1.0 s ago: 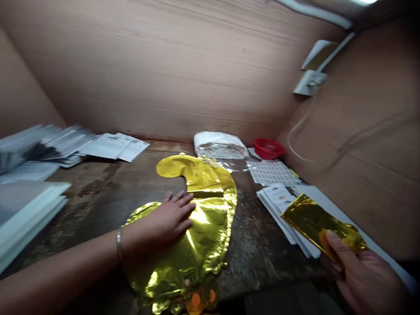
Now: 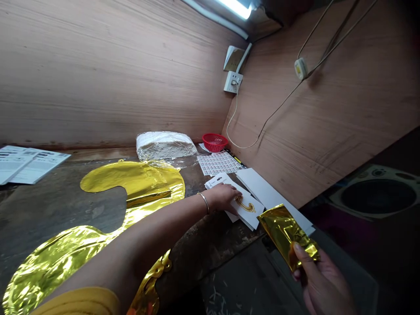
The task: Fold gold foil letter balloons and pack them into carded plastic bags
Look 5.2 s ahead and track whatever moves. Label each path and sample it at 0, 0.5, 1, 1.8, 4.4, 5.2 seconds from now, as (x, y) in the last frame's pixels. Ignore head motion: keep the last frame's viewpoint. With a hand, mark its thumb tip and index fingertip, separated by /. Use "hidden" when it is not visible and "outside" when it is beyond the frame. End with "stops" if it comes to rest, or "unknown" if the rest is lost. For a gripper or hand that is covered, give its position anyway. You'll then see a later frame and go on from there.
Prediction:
gold foil letter balloon: (288, 235) (297, 224) (130, 263) (119, 263) hidden hidden
white printed folding card: (245, 207) (219, 193) (102, 252) (82, 254) hidden hidden
left hand: (237, 215)/(242, 197) (212, 177)/(220, 178) (89, 257)/(99, 228) (87, 247)/(109, 224) unknown
right hand: (292, 241)/(293, 240) (298, 235)/(301, 233) (132, 265)/(144, 240) (122, 264)/(125, 250) unknown

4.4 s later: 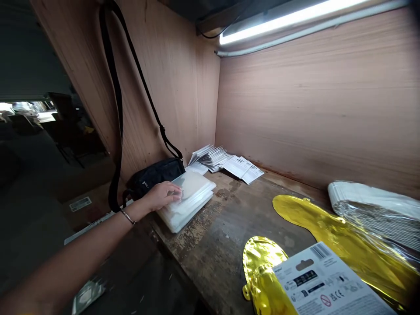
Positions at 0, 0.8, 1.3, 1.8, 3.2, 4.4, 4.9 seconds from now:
clear plastic bag: (187, 186) (216, 201) (310, 283) (310, 283) (288, 267) (324, 270) (324, 271)
left hand: (180, 195)/(181, 193) (223, 192)/(218, 197) outside outside outside/(332, 304) (328, 302)/(320, 279) (354, 311)/(332, 275)

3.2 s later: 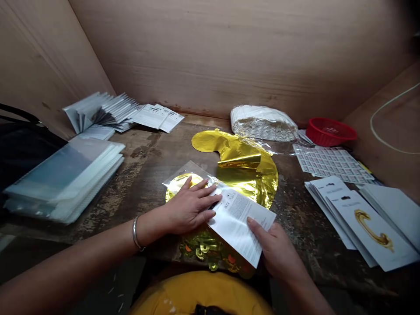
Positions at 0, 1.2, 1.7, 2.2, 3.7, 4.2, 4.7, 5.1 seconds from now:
white printed folding card: (240, 220) (239, 205) (237, 206) (231, 210) (220, 191) (224, 187) stops
clear plastic bag: (196, 188) (214, 177) (214, 177) (212, 182) (220, 188) stops
left hand: (213, 211)/(222, 194) (208, 197)/(209, 184) (222, 193)/(214, 177) (217, 191)/(220, 186) (234, 208)/(238, 200) (240, 217)/(244, 206) (242, 211)/(245, 206) (234, 216)/(235, 212)
right hand: (246, 215)/(239, 210) (247, 205)/(244, 199) (245, 204)/(243, 198) (241, 208)/(236, 204) unknown

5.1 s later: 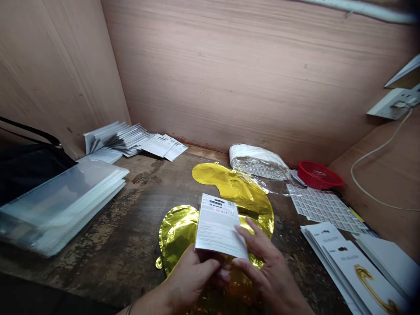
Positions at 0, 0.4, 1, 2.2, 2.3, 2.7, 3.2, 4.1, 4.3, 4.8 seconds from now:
white printed folding card: (220, 227) (217, 231) (213, 222) (213, 222) (213, 222) (213, 222) (213, 222) (213, 222) (215, 226) (221, 226)
thin white straw: hidden hidden hidden hidden hidden hidden (248, 158) (275, 186) (256, 240) (279, 279)
left hand: (231, 265)/(231, 259) (224, 277)/(226, 271) (211, 241)/(216, 235) (217, 263)/(219, 240) (218, 264)/(218, 241) (218, 264)/(218, 242) (218, 266)/(218, 242) (215, 264)/(224, 225) (220, 260)/(222, 231) (238, 260)/(234, 230)
right hand: (234, 257)/(235, 231) (227, 263)/(220, 257) (246, 158)/(248, 154) (248, 157)/(251, 154) (246, 155)/(250, 152) (248, 156)/(252, 153) (249, 157)/(252, 156) (284, 189)/(285, 190) (284, 254)/(287, 250) outside

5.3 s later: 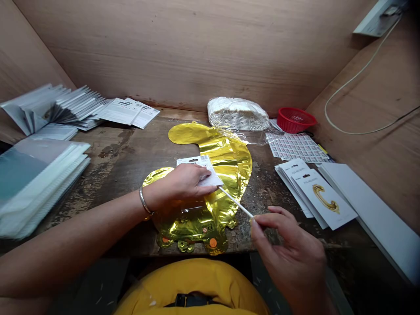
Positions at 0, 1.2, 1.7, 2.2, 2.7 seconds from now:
white printed folding card: (199, 173) (200, 181) (193, 180) (184, 180) (180, 182)
clear plastic bag: (199, 179) (201, 189) (196, 187) (190, 184) (186, 183)
left hand: (218, 188)/(209, 183) (209, 189)/(211, 166) (202, 186)/(206, 167) (171, 219)/(184, 210) (170, 218)/(182, 210)
right hand: (257, 224)/(256, 229) (223, 195)/(225, 197) (217, 203)/(209, 198) (191, 213)/(188, 215) (186, 222)/(176, 217)

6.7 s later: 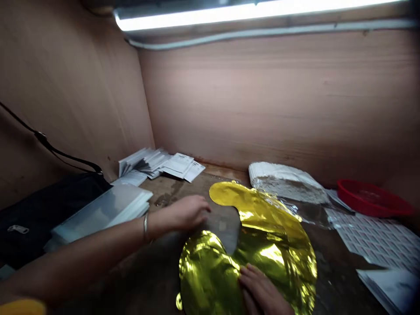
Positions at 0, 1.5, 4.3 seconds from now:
gold foil letter balloon: (266, 258) (254, 281) (261, 277)
left hand: (203, 215)/(208, 207) (222, 253)/(216, 255) outside

